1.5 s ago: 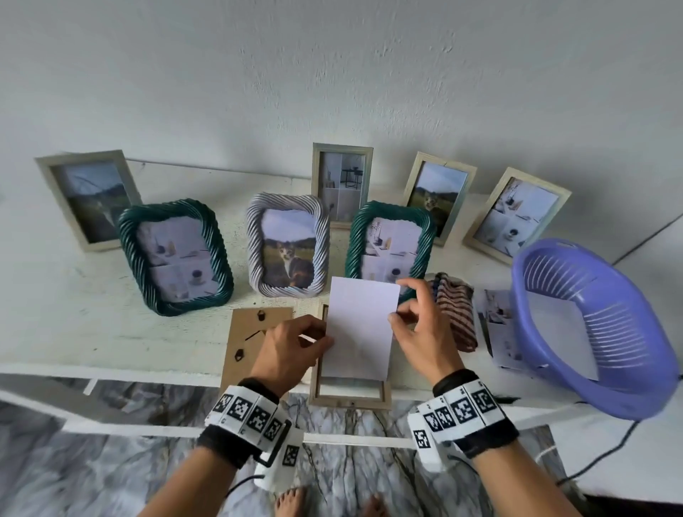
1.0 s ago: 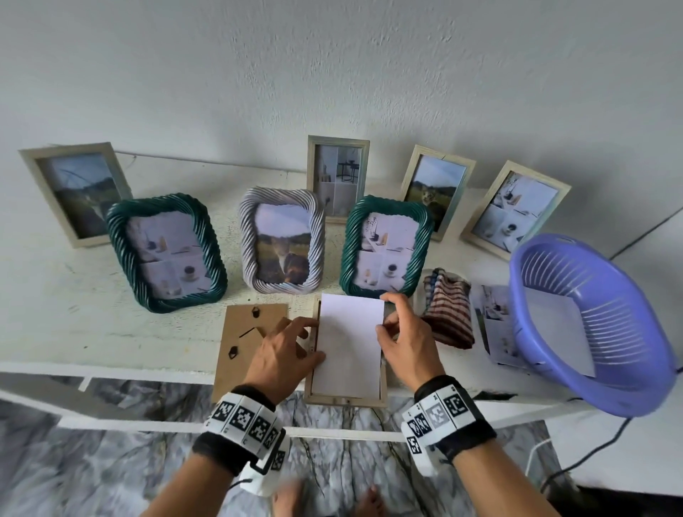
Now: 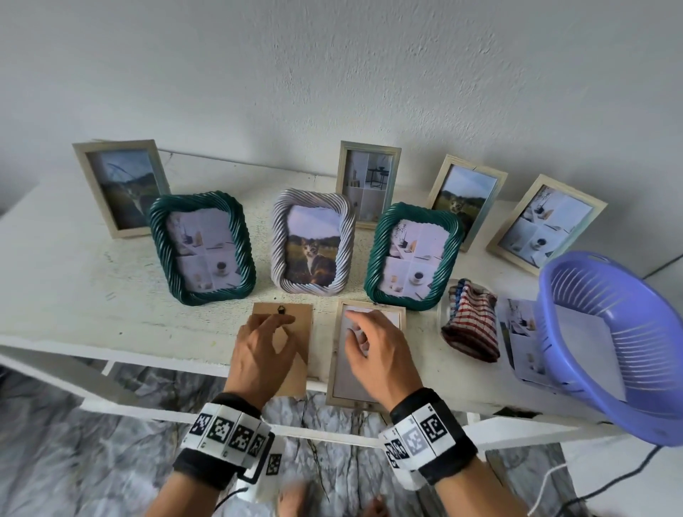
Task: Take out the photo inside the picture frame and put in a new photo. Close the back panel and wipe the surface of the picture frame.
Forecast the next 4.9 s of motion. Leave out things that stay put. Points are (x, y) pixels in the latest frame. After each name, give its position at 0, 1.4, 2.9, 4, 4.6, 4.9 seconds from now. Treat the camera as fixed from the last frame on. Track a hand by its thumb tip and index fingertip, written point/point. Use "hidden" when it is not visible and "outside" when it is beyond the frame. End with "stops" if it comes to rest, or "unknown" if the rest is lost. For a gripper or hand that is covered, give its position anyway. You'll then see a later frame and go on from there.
brown back panel with stand: (282, 346) (377, 345) (370, 356) stops
left hand: (293, 335)/(290, 320) (331, 334)/(335, 330) (353, 359)/(346, 327) (353, 359)/(347, 328) (340, 353)/(343, 344) (338, 355)/(345, 349)
right hand: (345, 333)/(342, 313) (409, 339)/(406, 321) (408, 367)/(400, 353) (393, 356)/(403, 357) (394, 361)/(399, 330) (395, 360)/(399, 332)

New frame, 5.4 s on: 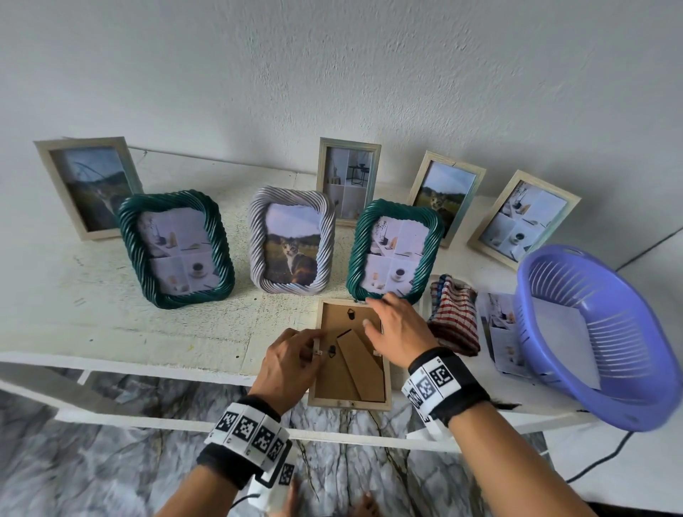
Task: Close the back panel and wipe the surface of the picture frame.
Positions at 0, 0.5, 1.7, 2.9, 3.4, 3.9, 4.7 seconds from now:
cat photo print with white back: hidden hidden hidden hidden (396, 358) (347, 359) (335, 361)
light wooden picture frame: (351, 354) (351, 355) (350, 354) (355, 349) (397, 358) (347, 359) (335, 361)
left hand: (323, 352)/(324, 330) (323, 353)/(324, 330) (321, 354)/(324, 329) (336, 332)/(330, 292) (345, 339)/(348, 311) (310, 331)/(304, 298) (290, 331)/(291, 297)
right hand: (364, 317)/(367, 295) (368, 323)/(365, 310) (330, 407)/(370, 325) (367, 341)/(366, 325) (419, 348)/(423, 322) (382, 356)/(382, 330) (448, 307)/(457, 292)

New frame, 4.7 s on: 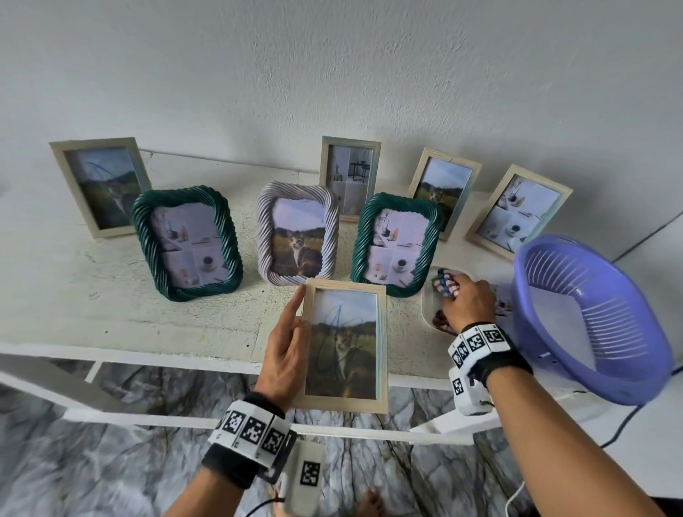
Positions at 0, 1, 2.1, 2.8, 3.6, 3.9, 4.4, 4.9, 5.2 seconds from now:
cat photo print with white back: (343, 345) (339, 339) (339, 319) (337, 328) (338, 326) (336, 322) (343, 322) (343, 326) (348, 328)
light wooden picture frame: (343, 345) (339, 337) (339, 323) (337, 328) (338, 326) (336, 323) (343, 322) (343, 326) (348, 328)
striped cloth: (447, 295) (354, 311) (329, 357) (363, 325) (360, 334) (356, 353) (364, 358) (463, 289) (445, 294)
left hand: (299, 318)/(300, 286) (306, 307)/(304, 273) (299, 297)/(302, 265) (296, 300)/(296, 268) (299, 297)/(298, 265) (299, 296)/(301, 263) (306, 291)/(304, 261) (302, 298)/(304, 267) (313, 297)/(312, 268)
right hand: (448, 296)/(457, 282) (370, 334)/(364, 308) (355, 370)/(331, 357) (386, 336)/(365, 321) (382, 343)/(359, 334) (374, 352)/(357, 352) (387, 364)/(361, 355) (464, 284)/(477, 267) (439, 290)/(453, 297)

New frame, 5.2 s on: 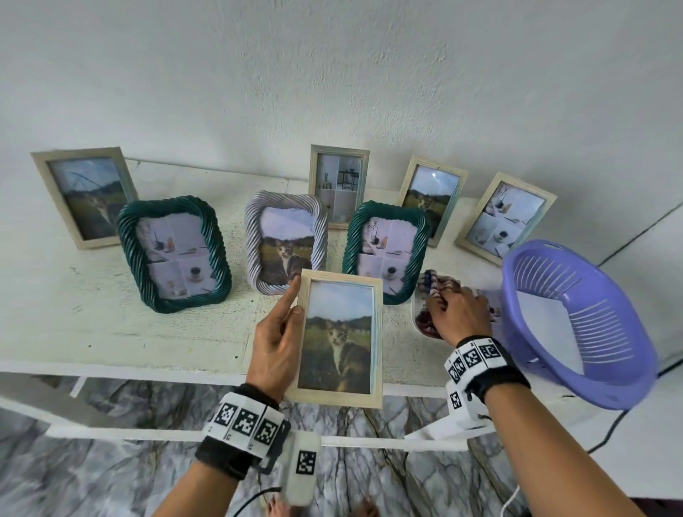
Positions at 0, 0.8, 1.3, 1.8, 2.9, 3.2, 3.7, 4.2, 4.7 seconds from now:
cat photo print with white back: (337, 338) (355, 337) hidden hidden (276, 149) (220, 67) (226, 148) (227, 185) (228, 188)
light wooden picture frame: (337, 338) (355, 337) (336, 332) (337, 328) (276, 149) (220, 67) (226, 148) (227, 185) (228, 188)
left hand: (301, 307)/(300, 278) (352, 320)/(319, 278) (353, 309)/(360, 303) (349, 311)/(347, 287) (185, 65)/(273, 144) outside/(216, 70) (191, 100)/(213, 135) (199, 142)/(216, 171) (100, 74)/(112, 82)
right hand: (429, 297)/(443, 303) (387, 318)/(375, 313) (342, 348)/(344, 307) (367, 336)/(364, 321) (324, 65)/(292, 148) outside/(232, 65) (248, 106)/(240, 134) (248, 151)/(246, 160) (190, 90)/(190, 94)

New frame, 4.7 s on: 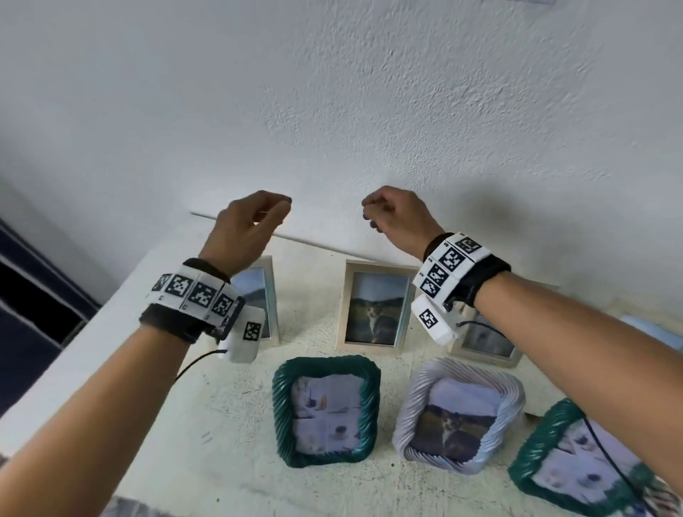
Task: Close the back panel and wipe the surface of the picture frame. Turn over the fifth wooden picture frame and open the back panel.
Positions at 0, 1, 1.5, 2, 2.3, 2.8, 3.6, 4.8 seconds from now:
light wooden frame with scribbled glass: (252, 296) (294, 271) (527, 506) outside outside outside outside outside
left hand: (281, 203)/(285, 202) (220, 258)/(235, 200) (478, 479)/(507, 436) outside/(520, 512) outside outside outside outside
right hand: (362, 210)/(359, 210) (368, 266)/(354, 205) outside/(621, 457) outside outside outside outside outside

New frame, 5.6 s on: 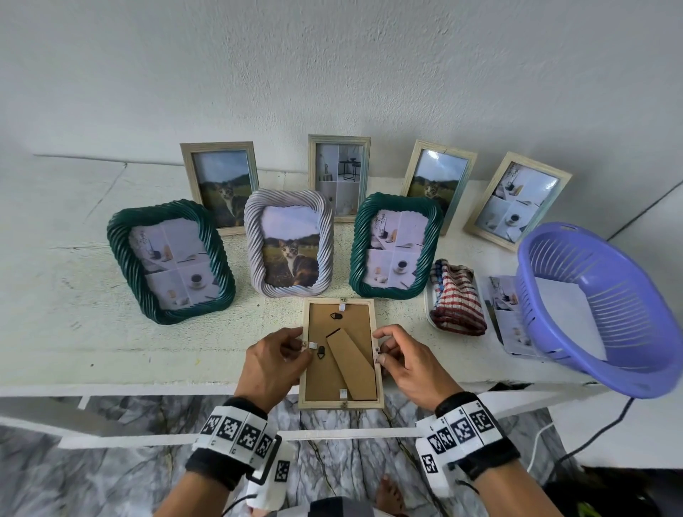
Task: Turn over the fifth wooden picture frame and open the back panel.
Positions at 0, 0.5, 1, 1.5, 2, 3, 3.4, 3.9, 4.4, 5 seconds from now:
light wooden frame with scribbled glass: (340, 353) (341, 353) (343, 371) (342, 373) (344, 368) (343, 364) (342, 363) (343, 361) (338, 361) (344, 354)
brown back panel with stand: (340, 353) (341, 353) (343, 371) (342, 373) (344, 367) (343, 363) (342, 361) (343, 361) (364, 345) (261, 351)
left hand: (308, 347)/(301, 327) (313, 329)/(303, 332) (313, 343)/(305, 345) (313, 346)/(304, 349) (314, 345)/(304, 347) (316, 347)/(305, 347) (315, 347)/(304, 349) (307, 349)/(302, 338) (310, 341)/(306, 331) (231, 349)/(233, 337)
right hand: (378, 355)/(373, 335) (374, 357)/(374, 325) (362, 323)/(373, 312) (353, 315)/(364, 318) (356, 311)/(361, 304) (338, 424)/(350, 421) (361, 420)/(353, 410) (344, 382)/(371, 363) (365, 364)/(392, 351) (289, 361)/(304, 361)

